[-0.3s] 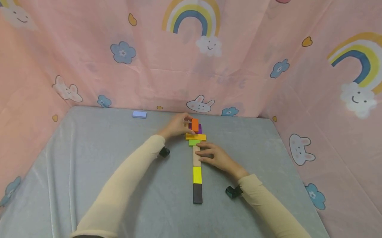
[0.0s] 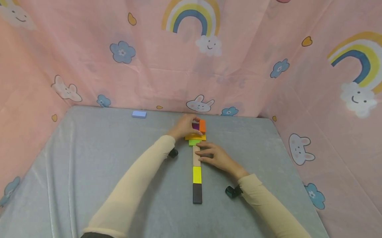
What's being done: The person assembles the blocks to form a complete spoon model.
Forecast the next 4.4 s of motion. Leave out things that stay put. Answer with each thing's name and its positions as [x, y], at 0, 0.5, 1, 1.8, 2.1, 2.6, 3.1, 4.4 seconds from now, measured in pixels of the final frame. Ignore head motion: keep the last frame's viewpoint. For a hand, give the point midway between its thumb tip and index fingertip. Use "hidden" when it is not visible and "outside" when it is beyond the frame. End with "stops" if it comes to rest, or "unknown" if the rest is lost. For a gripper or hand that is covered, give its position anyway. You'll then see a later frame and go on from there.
left hand: [206, 127] [210, 127] [209, 128] [210, 128] [209, 128] [209, 128] [206, 126] [149, 114]

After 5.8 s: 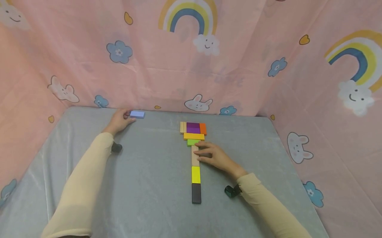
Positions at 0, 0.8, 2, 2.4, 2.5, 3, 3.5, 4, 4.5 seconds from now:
light blue block: [137, 114] [139, 115] [180, 117] [190, 118] [191, 119] stops
left hand: [140, 114] [139, 115] [180, 117] [190, 118] [191, 118] stops

